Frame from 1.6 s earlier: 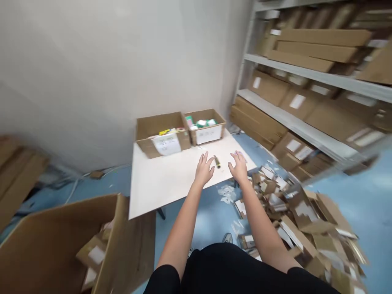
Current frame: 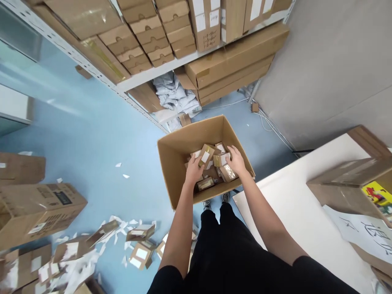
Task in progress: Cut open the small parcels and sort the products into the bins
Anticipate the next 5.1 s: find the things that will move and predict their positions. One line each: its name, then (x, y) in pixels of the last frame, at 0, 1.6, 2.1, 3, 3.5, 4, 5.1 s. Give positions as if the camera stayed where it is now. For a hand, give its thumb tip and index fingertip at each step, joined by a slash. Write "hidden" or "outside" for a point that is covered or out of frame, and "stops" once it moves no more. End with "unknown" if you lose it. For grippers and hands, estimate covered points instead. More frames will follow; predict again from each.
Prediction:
small taped cardboard parcel: hidden (214, 176) (197, 162) (283, 206) (321, 284) (338, 276) (333, 260)
left hand: (202, 165)/(202, 157) (209, 172)/(207, 167) (190, 164)/(189, 155) (262, 204)/(273, 195) (290, 278)/(305, 273) (308, 279)/(319, 273) (325, 264)/(337, 242)
right hand: (227, 157)/(227, 147) (219, 172)/(220, 168) (205, 159)/(205, 151) (288, 225)/(300, 217) outside outside/(332, 291) outside

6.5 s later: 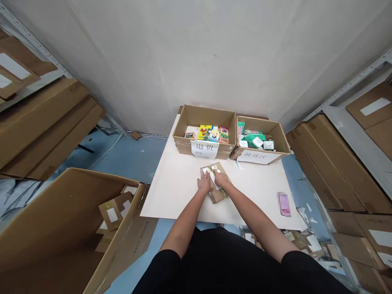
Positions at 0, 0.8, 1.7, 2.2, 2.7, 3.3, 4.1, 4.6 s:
yellow and black utility knife: (217, 174) (240, 194) (240, 182) (241, 184) (244, 192) (250, 188) (239, 190) (235, 192)
left hand: (216, 190)/(211, 173) (216, 188)/(210, 173) (222, 187)/(216, 178) (223, 189)/(217, 178) (222, 189)/(217, 177) (222, 193)/(218, 180) (221, 193)/(218, 181) (215, 179)/(213, 170)
right hand: (213, 180)/(214, 170) (238, 197)/(241, 189) (242, 180)/(240, 175) (238, 178)/(239, 184) (239, 183)/(243, 190) (247, 182)/(249, 186) (239, 187)/(240, 195) (232, 188)/(238, 189)

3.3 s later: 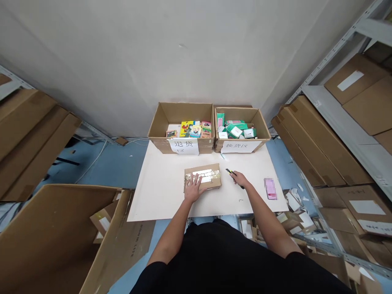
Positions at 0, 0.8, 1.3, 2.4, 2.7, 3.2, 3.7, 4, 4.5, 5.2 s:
small taped cardboard parcel: (203, 178) (203, 179) (205, 178) (209, 176) (211, 176) stops
yellow and black utility knife: (236, 179) (227, 182) (223, 185) (229, 162) (234, 169) (230, 175) (232, 184) (235, 184) (229, 179) (238, 189)
left hand: (206, 188)/(202, 176) (205, 188)/(202, 177) (198, 175)/(196, 167) (210, 190)/(207, 178) (213, 180)/(210, 171) stops
right hand: (230, 173)/(233, 178) (224, 180)/(226, 187) (216, 182)/(223, 181) (225, 164)/(230, 162) (231, 168)/(231, 167) (230, 180)/(227, 173) (231, 185)/(228, 178) (232, 185)/(230, 179) (229, 186)/(227, 177) (236, 187)/(233, 182)

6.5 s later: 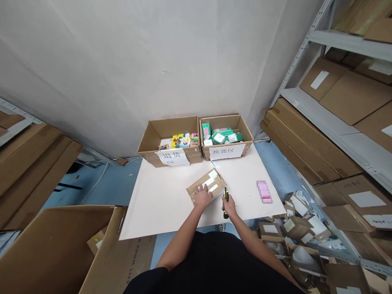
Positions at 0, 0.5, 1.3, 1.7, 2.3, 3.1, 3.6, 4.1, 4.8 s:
small taped cardboard parcel: (206, 188) (208, 193) (180, 189) (164, 192) (174, 191) (172, 191) (174, 190) (172, 188) (172, 188)
yellow and black utility knife: (225, 203) (218, 203) (190, 206) (181, 202) (175, 184) (179, 196) (197, 204) (195, 181) (194, 192)
left hand: (210, 190)/(206, 183) (201, 201)/(197, 192) (170, 200)/(174, 197) unknown
right hand: (222, 195)/(224, 198) (217, 194)/(217, 194) (189, 193)/(191, 199) (177, 192)/(181, 194) (174, 188)/(174, 180) (177, 206)/(177, 199) (189, 203)/(196, 195) (187, 180)/(197, 174) (191, 191)/(191, 185)

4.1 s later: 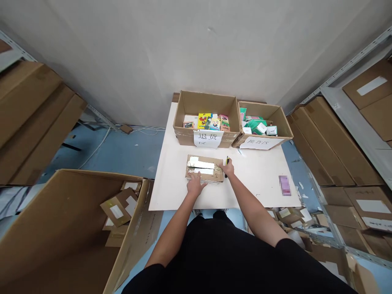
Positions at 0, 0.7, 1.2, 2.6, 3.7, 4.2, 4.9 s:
small taped cardboard parcel: (205, 169) (204, 169) (205, 168) (211, 175) stops
yellow and black utility knife: (227, 166) (228, 177) (231, 178) (222, 189) (238, 178) (232, 175) (230, 175)
left hand: (207, 181)/(198, 172) (212, 178)/(207, 164) (212, 178)/(207, 164) (202, 178)/(201, 170) (215, 182)/(212, 171) (217, 184)/(212, 170) (217, 184)/(213, 171)
right hand: (220, 163)/(229, 159) (226, 175)/(224, 169) (228, 177)/(227, 171) (214, 183)/(223, 176) (237, 172)/(240, 169) (230, 179)/(230, 172) (230, 179)/(227, 172)

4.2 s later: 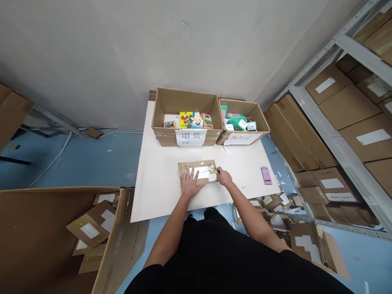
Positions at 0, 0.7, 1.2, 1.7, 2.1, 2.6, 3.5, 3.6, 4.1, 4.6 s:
yellow and black utility knife: (219, 172) (217, 172) (224, 167) (227, 166) (232, 182) (234, 170) stops
left hand: (205, 183)/(199, 170) (205, 183)/(199, 171) (205, 183)/(199, 173) (205, 183)/(199, 172) (204, 183)/(199, 172) (203, 183)/(198, 171) (195, 170)/(185, 165) (194, 171)/(185, 167) (187, 172)/(187, 177) (182, 173)/(184, 177)
right hand: (217, 176)/(217, 170) (217, 176)/(214, 170) (221, 171)/(217, 169) (222, 170)/(219, 167) (228, 177)/(231, 178) (237, 175)/(239, 171) (208, 172)/(208, 164) (205, 170)/(209, 163) (204, 173)/(210, 160) (212, 172)/(211, 165)

